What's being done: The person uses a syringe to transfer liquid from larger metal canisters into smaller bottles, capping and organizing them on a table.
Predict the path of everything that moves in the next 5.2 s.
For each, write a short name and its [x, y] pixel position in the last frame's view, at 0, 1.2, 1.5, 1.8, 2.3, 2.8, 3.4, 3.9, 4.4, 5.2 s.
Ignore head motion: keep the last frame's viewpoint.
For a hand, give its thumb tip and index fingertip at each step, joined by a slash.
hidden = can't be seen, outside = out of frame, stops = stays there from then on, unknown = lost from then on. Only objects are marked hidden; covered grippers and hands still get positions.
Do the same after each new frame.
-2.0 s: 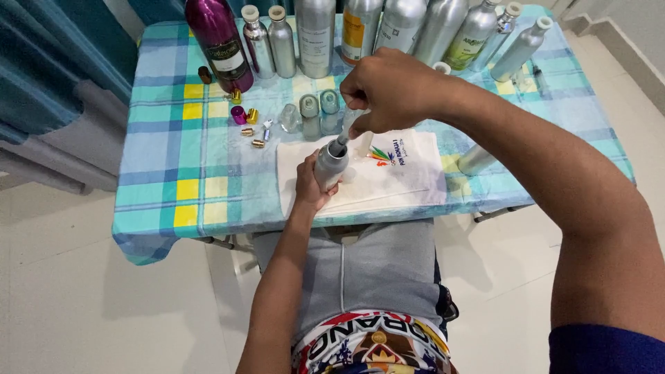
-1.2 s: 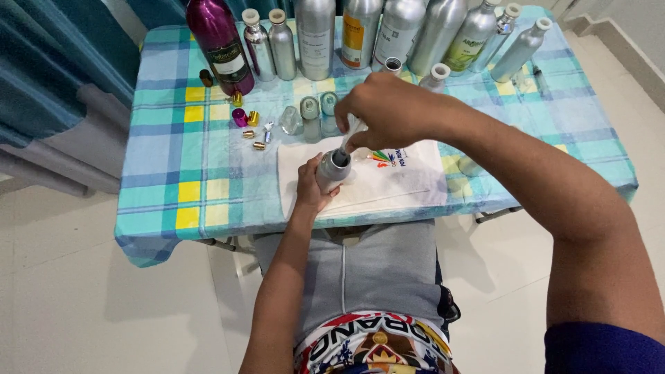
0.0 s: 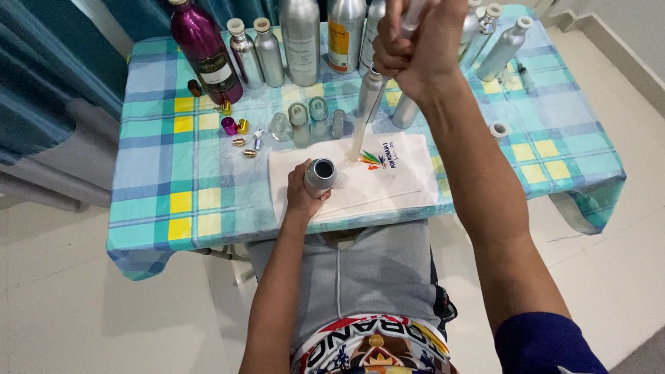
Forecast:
clear plastic syringe with long needle: [405, 31] [389, 37] [411, 59] [354, 175] hidden hidden hidden hidden hidden [376, 176]
translucent white bottle plug: hidden hidden hidden [340, 182] [340, 182] [342, 185] [321, 159] [318, 160] [313, 158] [315, 164]
left hand: [308, 163]/[306, 164] [308, 162]/[314, 172] [302, 163]/[319, 167] [298, 160]/[315, 168] [299, 160]/[319, 168] [299, 160]/[317, 170] [306, 159]/[318, 170] [306, 158]/[319, 171] [301, 157]/[313, 165] [303, 159]/[312, 169]
right hand: outside/[397, 36] outside/[385, 30] [417, 32]/[400, 61] [357, 166]/[350, 176] [346, 198]/[336, 171] [342, 192]/[346, 182] [327, 165]/[319, 144] [325, 167]/[313, 144] [308, 177]/[311, 141] [312, 173]/[317, 149]

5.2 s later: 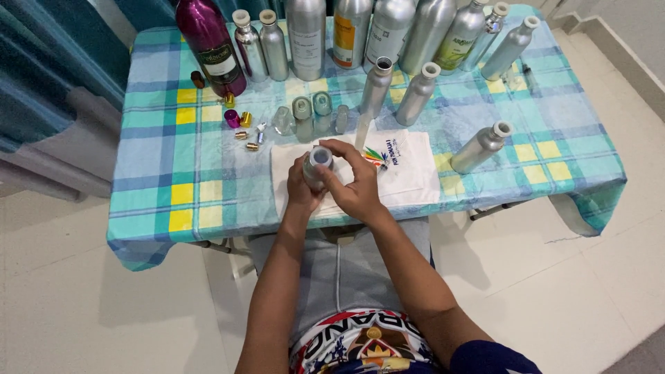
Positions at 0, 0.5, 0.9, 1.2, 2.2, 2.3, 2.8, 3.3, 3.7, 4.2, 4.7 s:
right hand: [317, 167]/[322, 143] [326, 167]/[324, 142] [321, 172]/[335, 138] [319, 171]/[332, 146] [323, 176]/[326, 150] [317, 175]/[334, 151] [321, 177]/[328, 151] [324, 176]/[333, 145] [325, 174]/[329, 150] [318, 177]/[335, 153] [321, 176]/[334, 154]

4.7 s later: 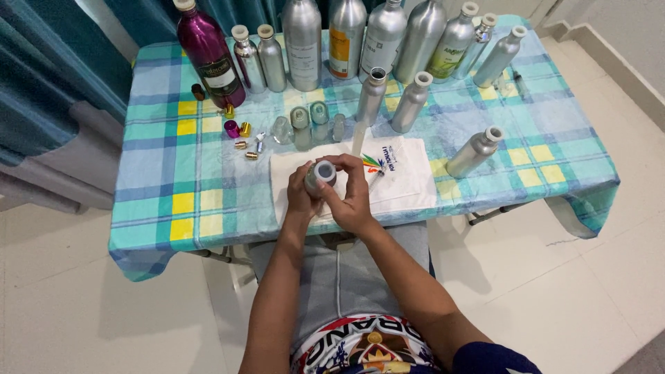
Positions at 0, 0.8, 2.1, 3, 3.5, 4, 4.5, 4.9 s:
small aluminium bottle: [318, 180] [318, 182] [449, 125] stops
small aluminium bottle: [409, 104] [409, 104] [409, 104] [409, 104] [416, 107] [375, 89] [312, 169] [305, 171]
translucent white bottle plug: [324, 171] [324, 174] [467, 98] hidden hidden [469, 100] stops
translucent white bottle plug: [423, 79] [423, 79] [423, 79] [423, 79] [432, 79] [407, 66] [318, 145] [311, 151]
left hand: [311, 161]/[318, 172] [312, 161]/[316, 174] [287, 162]/[316, 165] [295, 163]/[316, 165] [299, 161]/[318, 165] [306, 162]/[321, 169] [294, 164]/[310, 159] [292, 162]/[301, 163]
right hand: [319, 182]/[331, 160] [316, 182]/[321, 161] [457, 112]/[470, 96] [442, 100]/[459, 71] [414, 99]/[419, 79] [378, 87]/[381, 60] [311, 161]/[304, 139] [293, 158]/[317, 150]

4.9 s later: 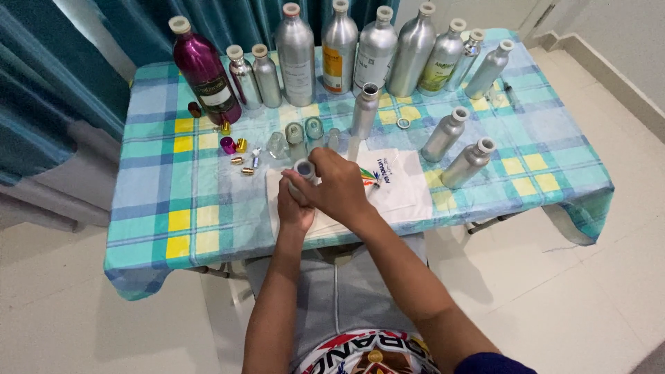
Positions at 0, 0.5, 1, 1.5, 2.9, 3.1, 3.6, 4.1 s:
translucent white bottle plug: [304, 168] [306, 171] [308, 170] [314, 170] [321, 172] [343, 162] [339, 201] [329, 200]
right hand: [287, 174]/[312, 166] [316, 182]/[296, 166] [302, 181]/[303, 156] [303, 175]/[332, 135] [312, 178]/[326, 163] [335, 169]/[347, 152] [336, 205]/[345, 191] [362, 205]/[355, 197]

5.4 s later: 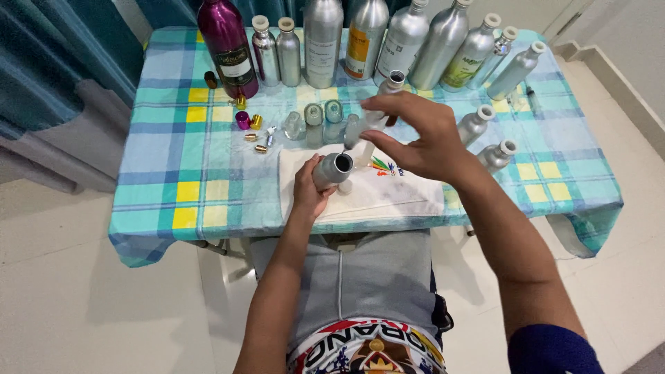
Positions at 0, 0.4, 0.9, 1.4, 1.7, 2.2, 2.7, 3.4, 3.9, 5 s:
clear plastic syringe with long needle: [372, 119] [355, 151] [351, 151] [349, 142] [349, 138] [349, 132] [349, 132] [363, 125] [446, 35] [417, 41]
right hand: [362, 130]/[364, 101] [363, 161]/[357, 144] [352, 153]/[350, 149] [348, 148]/[348, 142] [349, 141]/[352, 134] [350, 140]/[363, 119] [353, 141]/[363, 115] [342, 132]/[342, 119] outside/[430, 39] [418, 6]/[409, 41]

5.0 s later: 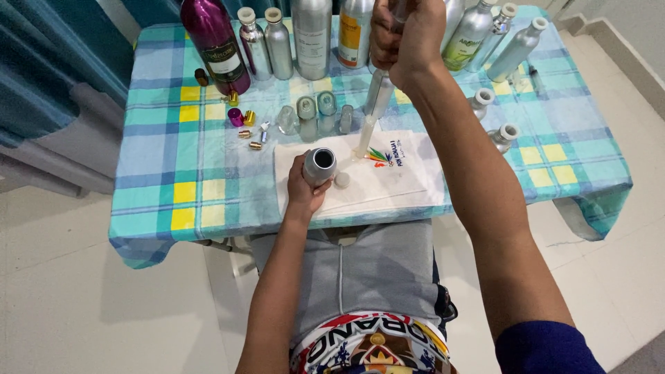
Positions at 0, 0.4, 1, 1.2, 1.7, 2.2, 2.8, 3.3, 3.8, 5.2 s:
clear plastic syringe with long needle: [397, 26] [396, 25] [388, 50] [413, 28] [407, 142] [370, 162] [377, 161] stops
translucent white bottle plug: [342, 180] [342, 180] [342, 180] [342, 180] [342, 180] [342, 180] [339, 179] [342, 150] [329, 157] [315, 162]
right hand: outside/[394, 26] outside/[395, 27] [390, 26]/[391, 51] outside/[418, 30] [423, 134]/[403, 137] [355, 180]/[354, 181] [334, 184]/[342, 173] [333, 160]/[347, 130] [333, 165]/[317, 146] [310, 172]/[309, 148]

